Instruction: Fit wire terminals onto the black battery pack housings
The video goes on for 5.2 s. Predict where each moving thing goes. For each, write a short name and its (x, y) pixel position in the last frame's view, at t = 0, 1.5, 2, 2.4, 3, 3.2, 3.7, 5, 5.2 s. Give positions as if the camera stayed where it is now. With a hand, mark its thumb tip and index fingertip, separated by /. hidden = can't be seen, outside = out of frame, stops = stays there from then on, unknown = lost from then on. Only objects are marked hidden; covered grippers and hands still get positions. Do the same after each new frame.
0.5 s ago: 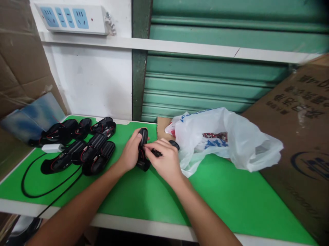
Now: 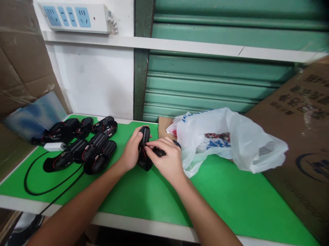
black battery pack housing: (144, 148) (145, 150) (145, 150) (148, 148) (153, 143) stops
left hand: (143, 131)/(148, 129) (144, 134)/(150, 132) (143, 133)/(150, 132) (143, 127)/(150, 128) (152, 141)/(150, 127) (152, 142)/(150, 125) (152, 143)/(149, 123) (150, 140)/(148, 122) (151, 140)/(149, 122)
right hand: (147, 145)/(144, 146) (150, 148)/(146, 152) (149, 148)/(144, 151) (156, 138)/(157, 131) (157, 137)/(157, 127) (155, 141)/(156, 127) (152, 143)/(156, 127) (154, 139)/(156, 124) (154, 139)/(159, 123)

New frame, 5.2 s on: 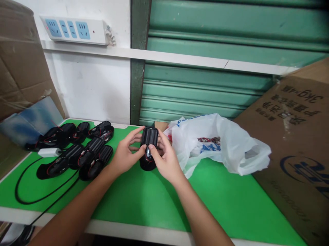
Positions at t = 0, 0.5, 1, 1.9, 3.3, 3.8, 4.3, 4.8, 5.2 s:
black battery pack housing: (149, 147) (149, 148) (150, 148) (150, 148) (142, 153) (141, 153) (141, 153) (145, 150) (150, 146)
left hand: (147, 146)/(145, 128) (147, 146)/(145, 128) (147, 146)/(146, 128) (147, 147)/(146, 129) (142, 138)/(145, 132) (141, 137)/(145, 132) (140, 137)/(144, 132) (140, 134)/(147, 128) (147, 143)/(147, 131)
right hand: (150, 144)/(155, 128) (150, 144)/(154, 129) (150, 144)/(154, 128) (149, 145)/(155, 129) (146, 150)/(144, 151) (145, 150)/(142, 152) (144, 149)/(141, 152) (145, 149)/(148, 136) (151, 144)/(154, 132)

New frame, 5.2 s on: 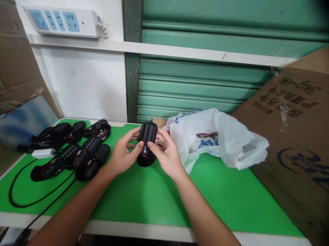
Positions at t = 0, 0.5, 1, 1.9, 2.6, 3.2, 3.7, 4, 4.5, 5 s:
left hand: (144, 141)/(143, 128) (146, 142)/(143, 130) (146, 141)/(144, 131) (145, 144)/(144, 131) (143, 141)/(143, 136) (142, 141)/(142, 140) (143, 141)/(143, 141) (140, 138)/(140, 134) (141, 139)/(143, 136) (144, 141)/(144, 137)
right hand: (148, 142)/(151, 129) (148, 141)/(152, 127) (148, 142)/(151, 128) (147, 142)/(151, 128) (148, 141)/(155, 138) (148, 141)/(148, 139) (149, 140)/(148, 140) (148, 141)/(147, 140) (147, 142)/(146, 141) (148, 141)/(148, 139)

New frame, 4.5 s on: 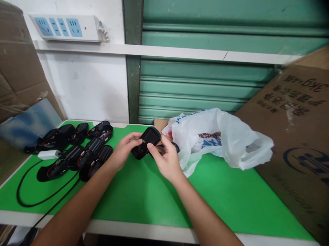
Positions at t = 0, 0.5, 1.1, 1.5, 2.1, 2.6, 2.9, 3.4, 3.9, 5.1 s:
black battery pack housing: (146, 142) (148, 142) (149, 142) (149, 142) (138, 152) (122, 138) (118, 137) (115, 135) (119, 136) (118, 138)
left hand: (143, 140)/(145, 137) (146, 141)/(146, 137) (148, 142)/(146, 138) (146, 140)/(145, 139) (135, 132)/(149, 133) (113, 126)/(126, 122) (106, 125)/(120, 120) (102, 125)/(115, 116) (106, 123)/(119, 117) (104, 126)/(118, 118)
right hand: (148, 143)/(148, 142) (149, 141)/(150, 140) (151, 140)/(151, 139) (152, 140)/(152, 135) (149, 143)/(150, 131) (143, 150)/(140, 142) (152, 146)/(145, 138) (136, 138)/(134, 139) (134, 139)/(133, 139) (134, 149)/(135, 150)

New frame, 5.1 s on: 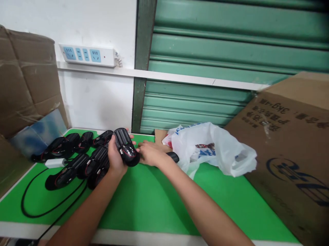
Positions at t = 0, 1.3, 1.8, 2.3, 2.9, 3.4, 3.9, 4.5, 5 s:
black battery pack housing: (126, 147) (137, 153) (138, 153) (139, 153) (141, 157) (140, 157) (144, 162) (142, 160) (143, 156)
left hand: (114, 135)/(126, 129) (129, 138)/(141, 133) (131, 138)/(143, 134) (131, 138)/(143, 134) (135, 139)/(147, 138) (136, 140)/(148, 139) (144, 144)/(156, 148) (142, 141)/(155, 148) (138, 142)/(150, 140)

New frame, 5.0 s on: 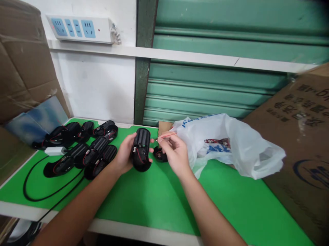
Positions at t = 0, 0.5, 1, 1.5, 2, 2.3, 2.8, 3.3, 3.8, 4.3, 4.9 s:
red wire with metal terminal: (162, 137) (155, 144) (154, 145) (154, 144) (154, 145) (155, 142) (154, 143) (153, 143) (152, 144) (152, 145) (148, 149)
right hand: (158, 139)/(159, 141) (150, 146)/(148, 148) (150, 147)/(148, 149) (150, 147)/(148, 149) (150, 147)/(148, 149) (150, 146)/(149, 148) (149, 146)/(149, 149) (150, 146)/(148, 148) (150, 146)/(147, 148) (151, 147)/(147, 149) (150, 150)/(146, 150)

